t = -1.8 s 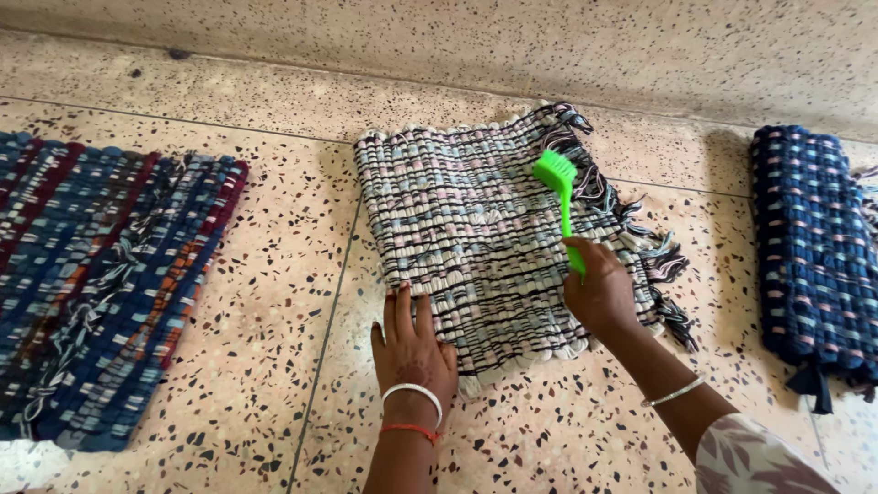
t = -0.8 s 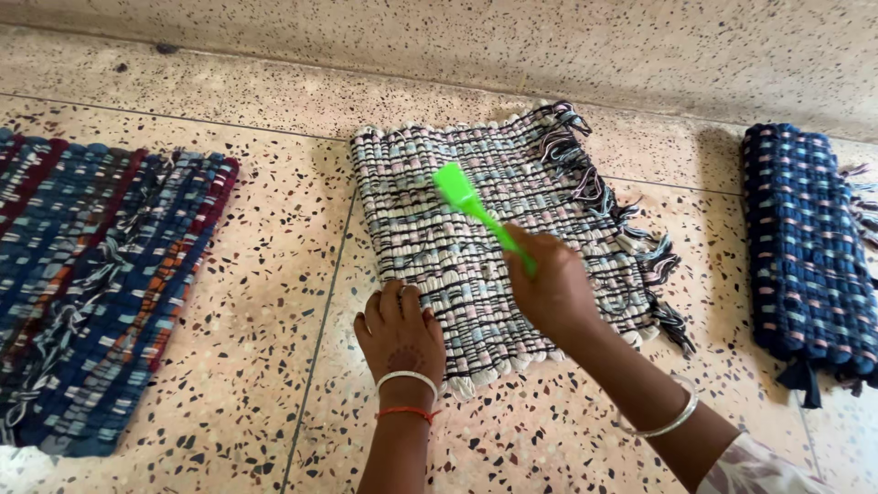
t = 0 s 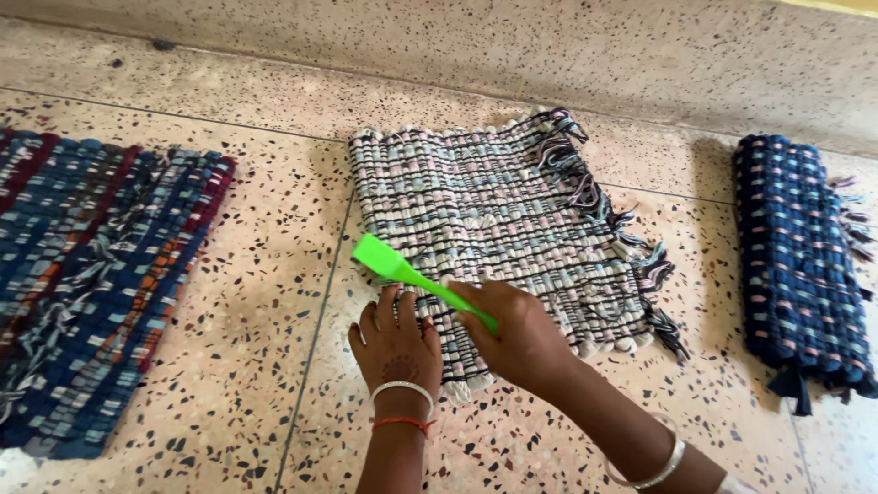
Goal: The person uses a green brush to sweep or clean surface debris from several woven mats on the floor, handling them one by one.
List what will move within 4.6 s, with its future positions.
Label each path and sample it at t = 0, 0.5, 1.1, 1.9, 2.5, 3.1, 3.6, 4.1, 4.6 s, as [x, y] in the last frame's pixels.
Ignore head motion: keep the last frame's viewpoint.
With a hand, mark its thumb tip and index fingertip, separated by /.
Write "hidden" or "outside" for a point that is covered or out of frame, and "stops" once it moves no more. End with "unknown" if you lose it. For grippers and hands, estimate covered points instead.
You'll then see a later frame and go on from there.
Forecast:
green plastic brush: [420, 280] [453, 276] [449, 286] [484, 286] [523, 278] [520, 298] [496, 310] [452, 317] [471, 304]
left hand: [428, 320]/[409, 296] [427, 323]/[402, 298] [422, 322]/[381, 295] [423, 322]/[380, 295] [425, 321]/[382, 295] [425, 325]/[382, 299] stops
right hand: [470, 309]/[457, 283] [498, 314]/[486, 285] [487, 324]/[476, 299] [525, 325]/[512, 293] [554, 314]/[549, 284] [555, 339]/[550, 304] [531, 345]/[523, 315] [495, 353]/[485, 322] [511, 345]/[504, 311]

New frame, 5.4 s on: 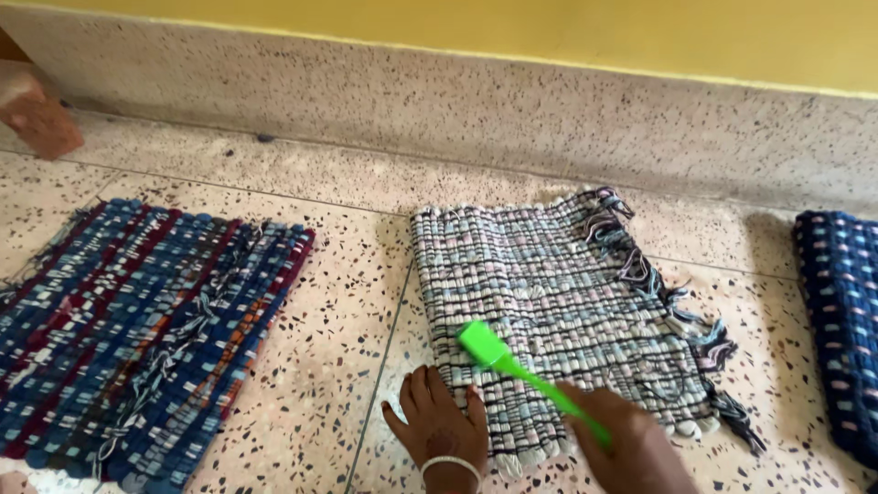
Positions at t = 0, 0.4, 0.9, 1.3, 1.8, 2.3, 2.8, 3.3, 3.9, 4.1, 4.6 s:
green plastic brush: [528, 377] [553, 371] [531, 410] [553, 410] [604, 412] [593, 421] [551, 435] [517, 436] [528, 462] [595, 453] [569, 469]
left hand: [469, 392]/[427, 372] [473, 398]/[427, 369] [502, 442]/[429, 382] [503, 437]/[430, 382] [502, 440]/[430, 385] [500, 438]/[429, 386] [498, 469]/[430, 387] [476, 452]/[434, 393] [468, 449]/[430, 391] stops
right hand: [573, 418]/[560, 387] [588, 418]/[582, 380] [570, 453]/[557, 412] [594, 464]/[583, 424] [640, 465]/[633, 424] [639, 480]/[626, 433] [598, 486]/[582, 439] [567, 492]/[551, 450] outside/[565, 469] outside/[637, 462] outside/[604, 473]

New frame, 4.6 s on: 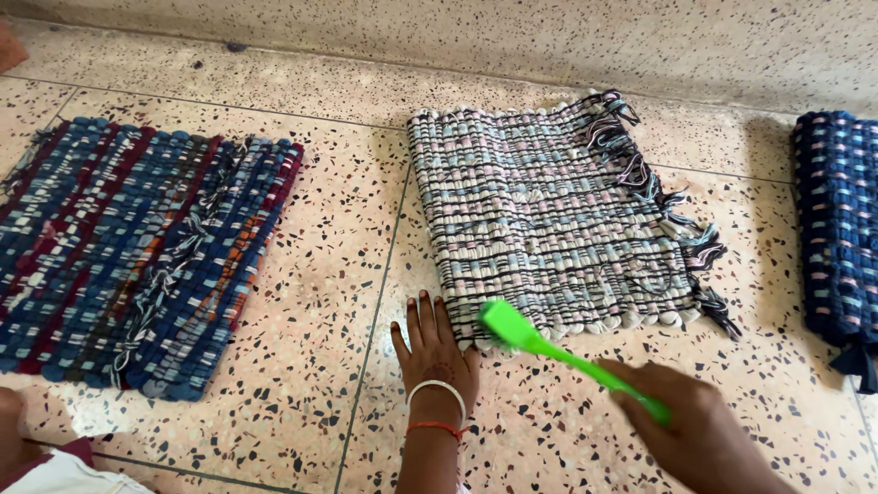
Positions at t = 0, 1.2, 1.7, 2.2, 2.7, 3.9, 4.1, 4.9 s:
green plastic brush: [567, 358] [529, 347] [532, 326] [587, 298] [545, 299] [525, 305] [580, 318] [562, 314]
left hand: [471, 348]/[431, 300] [473, 350]/[432, 304] [476, 350]/[436, 300] [467, 339]/[434, 299] [464, 334]/[436, 299] [461, 330]/[434, 297] [459, 331]/[434, 298] [452, 336]/[425, 291]
right hand: [610, 398]/[599, 360] [579, 391]/[562, 347] [581, 371]/[564, 330] [625, 341]/[617, 304] [587, 334]/[574, 298] [569, 351]/[554, 313] [623, 361]/[609, 318] [605, 355]/[589, 314]

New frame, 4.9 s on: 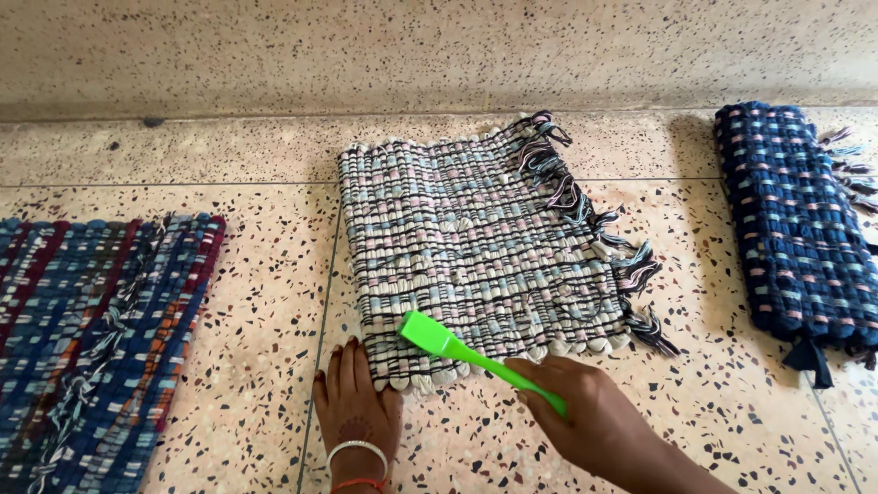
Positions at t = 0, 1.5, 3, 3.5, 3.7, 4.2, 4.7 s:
green plastic brush: [479, 360] [455, 342] [486, 329] [431, 303] [434, 304] [400, 285] [408, 267]
left hand: [387, 389]/[354, 345] [393, 386]/[358, 347] [386, 383]/[352, 335] [375, 389]/[349, 328] [329, 412]/[331, 355] [388, 353]/[347, 290] [396, 356]/[349, 284]
right hand: [524, 398]/[507, 354] [500, 379]/[481, 348] [524, 366]/[510, 330] [475, 339]/[461, 309] [474, 338]/[460, 309] [434, 326]/[426, 294] [439, 311]/[428, 278]

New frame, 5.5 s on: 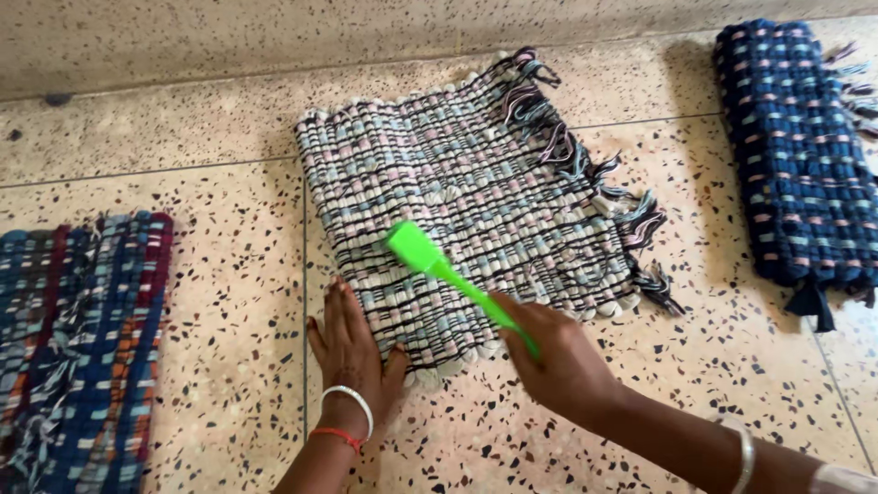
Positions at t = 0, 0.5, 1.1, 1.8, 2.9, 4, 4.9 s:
green plastic brush: [457, 281] [459, 275] [452, 259] [422, 246] [393, 254] [439, 224] [342, 253]
left hand: [397, 348]/[340, 286] [392, 359]/[351, 291] [391, 358]/[379, 293] [388, 363]/[374, 303] [380, 323]/[379, 284] [380, 328]/[375, 276] [379, 338]/[364, 285]
right hand: [502, 329]/[489, 286] [504, 318]/[487, 278] [490, 302]/[483, 270] [454, 296]/[449, 267] [433, 307]/[424, 274] [464, 277]/[468, 254] [386, 296]/[367, 259]

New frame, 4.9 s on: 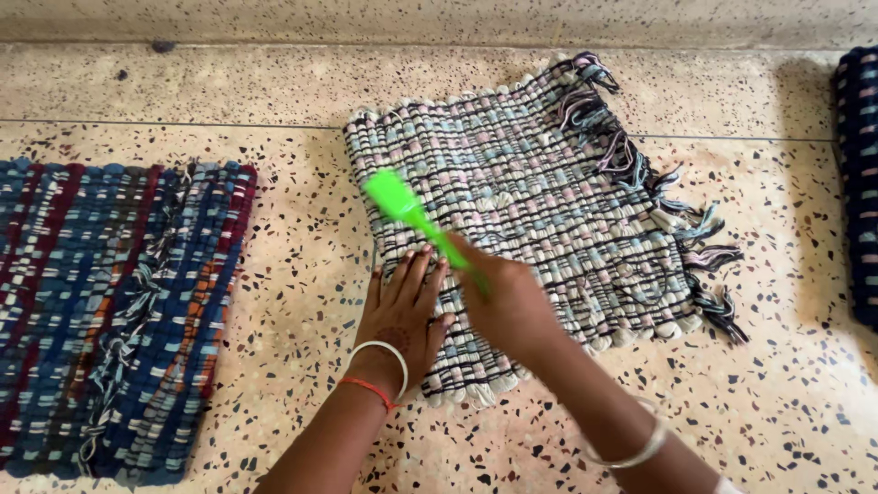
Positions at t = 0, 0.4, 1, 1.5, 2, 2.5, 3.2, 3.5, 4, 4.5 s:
green plastic brush: [427, 228] [419, 221] [409, 202] [427, 178] [490, 161] [466, 166] [458, 138] [499, 124] [469, 129] [427, 156]
left hand: [446, 319]/[438, 263] [450, 317]/[442, 260] [450, 309]/[442, 258] [478, 275]/[453, 246] [468, 274]/[451, 221] [461, 280]/[444, 226] stops
right hand: [465, 278]/[450, 238] [458, 277]/[445, 231] [436, 239]/[429, 201] [459, 218]/[449, 187] [522, 189]/[506, 164] [505, 194]/[494, 167] [491, 163]/[480, 145] [523, 146]/[515, 140] [504, 147]/[495, 135] [467, 176]/[456, 159]

